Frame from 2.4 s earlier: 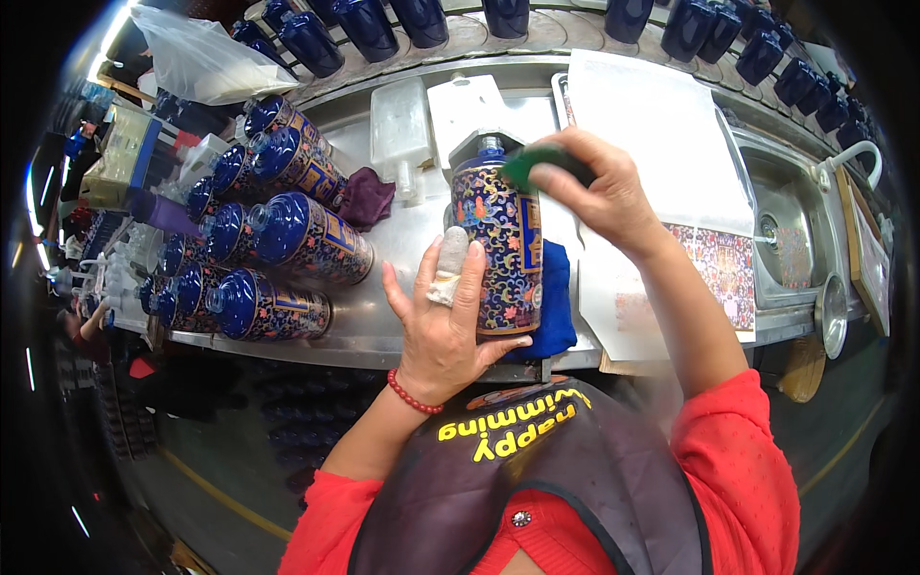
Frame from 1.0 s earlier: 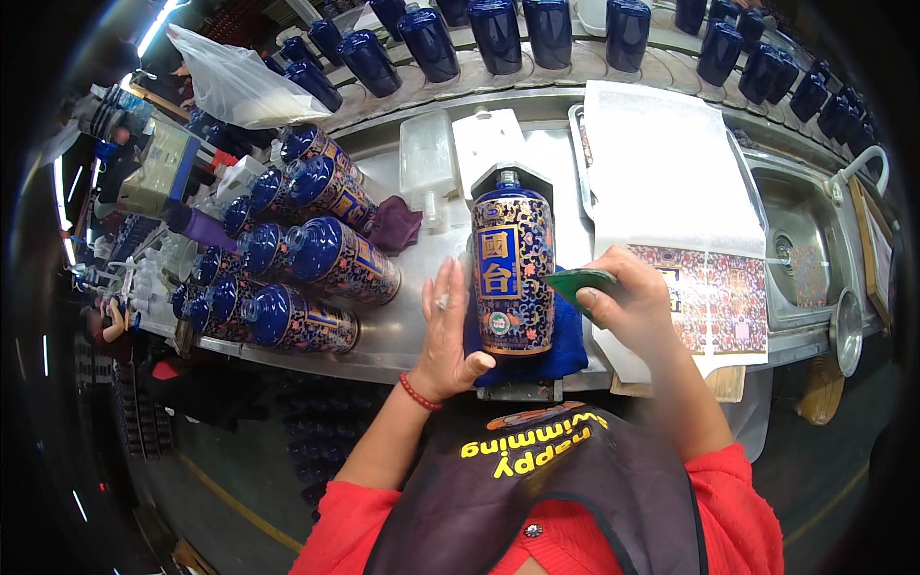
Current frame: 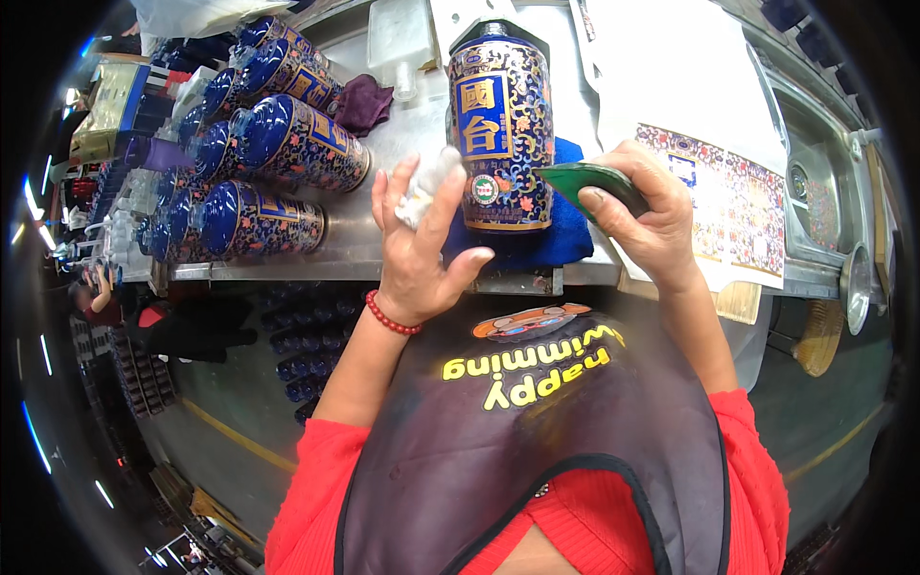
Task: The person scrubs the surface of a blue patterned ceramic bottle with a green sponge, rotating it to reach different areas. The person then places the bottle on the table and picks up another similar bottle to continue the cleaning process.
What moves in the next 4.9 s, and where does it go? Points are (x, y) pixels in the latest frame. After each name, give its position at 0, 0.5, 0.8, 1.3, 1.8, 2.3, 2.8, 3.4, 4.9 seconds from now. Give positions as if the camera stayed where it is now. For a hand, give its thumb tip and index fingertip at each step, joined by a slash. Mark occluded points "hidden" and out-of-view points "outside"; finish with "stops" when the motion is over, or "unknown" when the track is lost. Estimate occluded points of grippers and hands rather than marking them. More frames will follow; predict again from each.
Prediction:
blue patterned ceramic bottle: (502, 132) (502, 132) (502, 132) (502, 131) (501, 126) (503, 131) (503, 126) (502, 130) (438, 160)
flat green scraper sponge: (586, 187) (595, 191) (592, 191) (594, 191) (551, 203) (589, 195) (588, 194) (598, 160) (490, 238)
left hand: (500, 254)/(466, 167) (500, 237)/(460, 143) (489, 217)/(455, 134) (507, 220)/(463, 126) (525, 233)/(485, 136) (503, 242)/(446, 150) (501, 225)/(474, 104) (454, 100)/(451, 56) (357, 81)/(365, 95)
right hand: (585, 195)/(587, 174) (590, 197)/(595, 179) (586, 200)/(588, 181) (589, 198)/(592, 179) (554, 209)/(561, 179) (577, 188)/(588, 178) (586, 193)/(597, 174) (598, 163)/(607, 134) (521, 244)/(511, 230)

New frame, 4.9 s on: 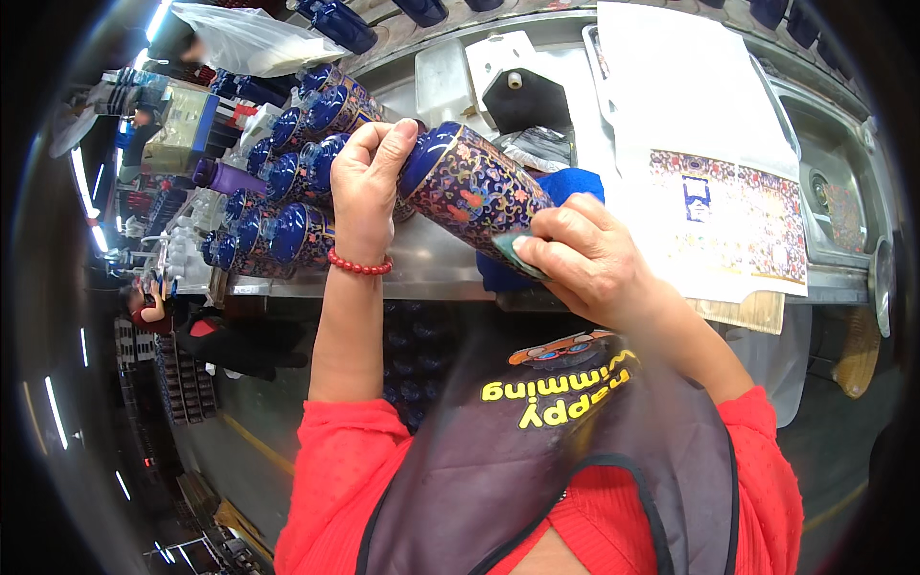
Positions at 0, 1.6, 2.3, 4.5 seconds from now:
blue patterned ceramic bottle: (474, 190) (465, 186) (463, 183) (540, 182)
flat green scraper sponge: (516, 252) (531, 179) (535, 170) hidden
left hand: (406, 124)/(414, 136) (407, 128)/(412, 152) (411, 130)/(415, 158) (498, 73)/(535, 106)
right hand: (544, 258)/(531, 243) (497, 223)/(490, 181) (494, 224)/(498, 188) (554, 271)/(574, 188)

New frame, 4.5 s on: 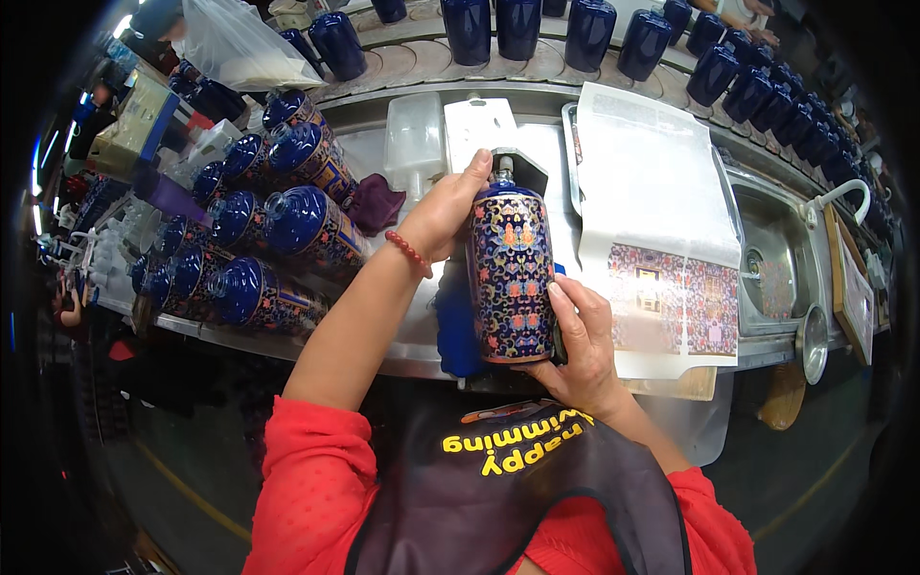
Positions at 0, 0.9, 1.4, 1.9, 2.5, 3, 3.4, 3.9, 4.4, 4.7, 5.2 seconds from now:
blue patterned ceramic bottle: (510, 270) (508, 256) stops
flat green scraper sponge: hidden (561, 282) (560, 279) (559, 274) (560, 290) (534, 306) (511, 320) (581, 282) (521, 254) (536, 220) (532, 379)
left hand: (485, 149)/(509, 186) (485, 281)/(471, 200) (539, 362)/(506, 241) (520, 359)/(485, 250) (531, 370)/(494, 260) (534, 353)/(493, 237) (522, 362)/(456, 255) (522, 367)/(512, 250) (527, 387)/(523, 316) (480, 367)/(455, 300) (507, 386)/(488, 316)
right hand: (514, 355)/(550, 286) (528, 319)/(555, 231) (529, 299)/(545, 222) (521, 318)/(528, 248) (526, 333)/(520, 273) (530, 311)/(534, 247) (537, 312)/(535, 303) (576, 277)/(585, 269) (548, 277)/(543, 264) (523, 224)/(525, 200) (540, 371)/(532, 354)

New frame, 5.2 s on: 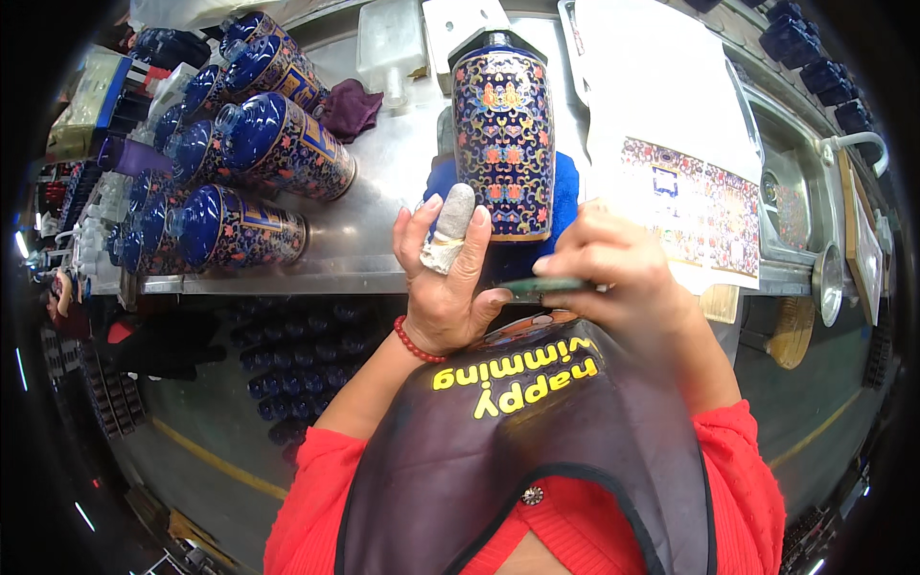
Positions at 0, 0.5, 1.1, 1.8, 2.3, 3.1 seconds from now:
blue patterned ceramic bottle: (503, 141) (513, 134) (518, 148) outside outside (311, 23)
flat green scraper sponge: (543, 287) hidden hidden (639, 72) (723, 136) hidden
left hand: (514, 298)/(486, 215) (446, 45)/(480, 62) (461, 32)/(468, 24) unknown
right hand: (552, 278)/(542, 257) (576, 229)/(571, 175) (565, 227)/(602, 186) (590, 89)/(626, 16) (691, 137)/(720, 89) (713, 46)/(689, 20)

